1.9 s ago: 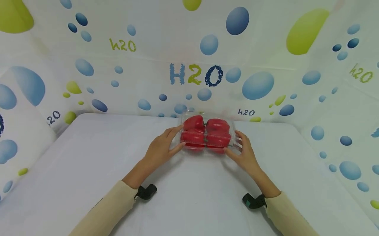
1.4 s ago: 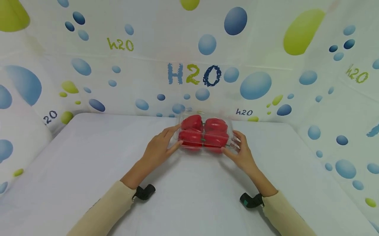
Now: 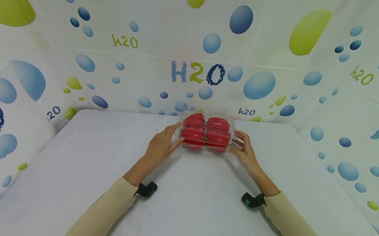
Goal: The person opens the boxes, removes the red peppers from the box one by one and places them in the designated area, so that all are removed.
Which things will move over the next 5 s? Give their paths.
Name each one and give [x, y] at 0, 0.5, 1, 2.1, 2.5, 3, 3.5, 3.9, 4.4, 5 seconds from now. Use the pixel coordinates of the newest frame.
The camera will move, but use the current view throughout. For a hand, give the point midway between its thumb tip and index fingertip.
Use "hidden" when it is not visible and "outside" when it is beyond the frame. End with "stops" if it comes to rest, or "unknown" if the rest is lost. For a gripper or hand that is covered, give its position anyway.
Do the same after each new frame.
left hand: [175, 132] [175, 132] [175, 133] [174, 133] [173, 133] [171, 132] [172, 134] [173, 137] [173, 139] [176, 140]
right hand: [224, 138] [225, 138] [225, 139] [227, 137] [227, 139] [228, 139] [225, 141] [227, 143] stops

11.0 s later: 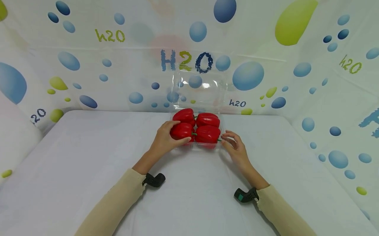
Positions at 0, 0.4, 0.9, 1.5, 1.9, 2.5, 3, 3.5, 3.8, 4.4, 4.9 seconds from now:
red bell pepper: [182, 132] [182, 132] [181, 132] [182, 131] [182, 131] [181, 130] [181, 130] [180, 128] [180, 127] [179, 127] [177, 125]
left hand: [178, 130] [178, 130] [178, 130] [178, 131] [177, 130] [177, 130] [177, 129] [176, 126] [176, 125] [175, 124] [172, 122]

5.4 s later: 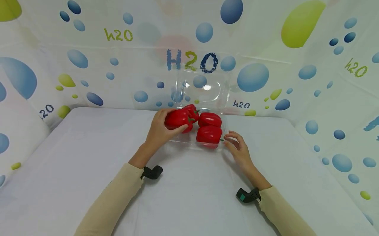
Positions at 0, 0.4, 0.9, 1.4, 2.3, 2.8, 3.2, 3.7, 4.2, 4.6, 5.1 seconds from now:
red bell pepper: [178, 121] [177, 119] [172, 117] [166, 114] [158, 114] [156, 116] [154, 119] stops
left hand: [174, 118] [172, 116] [167, 114] [160, 111] [152, 111] [149, 113] [149, 115] stops

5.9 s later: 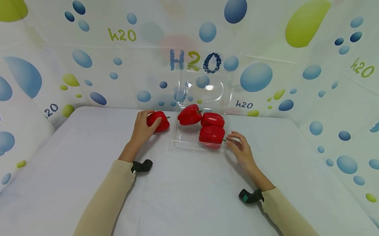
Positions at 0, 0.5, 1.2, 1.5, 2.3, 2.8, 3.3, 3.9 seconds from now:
left hand: [150, 116] [150, 115] [153, 113] [155, 114] [162, 113] [167, 115] [171, 116] [177, 118]

